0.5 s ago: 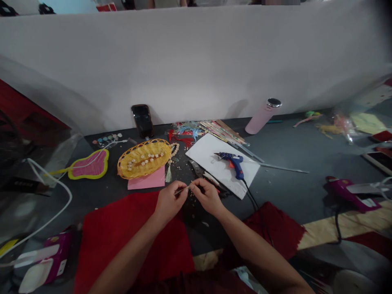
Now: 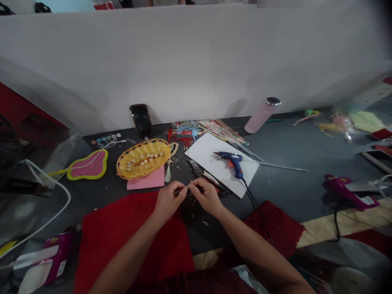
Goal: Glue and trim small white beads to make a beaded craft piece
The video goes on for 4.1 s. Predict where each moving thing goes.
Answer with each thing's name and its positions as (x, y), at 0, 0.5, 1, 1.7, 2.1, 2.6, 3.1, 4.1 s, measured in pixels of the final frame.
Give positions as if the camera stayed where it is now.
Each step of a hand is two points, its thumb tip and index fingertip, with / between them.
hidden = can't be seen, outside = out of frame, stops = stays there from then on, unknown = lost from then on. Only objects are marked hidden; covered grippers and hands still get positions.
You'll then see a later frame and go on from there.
small white beaded craft piece: (188, 186) (181, 181) (176, 177) (168, 170) (168, 170) (196, 195) (183, 182) (165, 171)
red-handled cutting shears: (197, 170) (197, 170) (200, 174) (198, 178) (199, 179) (211, 165) (210, 163) (184, 181)
left hand: (185, 188)/(185, 191) (181, 182)/(179, 187) (176, 178)/(173, 185) (170, 175)/(170, 180) (170, 175)/(170, 181) (194, 197)/(195, 199) (181, 183)/(184, 185) (169, 175)/(171, 176)
right hand: (191, 185)/(190, 189) (192, 185)/(188, 184) (201, 182)/(205, 180) (199, 184)/(199, 186) (196, 183)/(199, 184) (209, 171)/(207, 174) (202, 181)/(202, 174) (195, 191)/(188, 186)

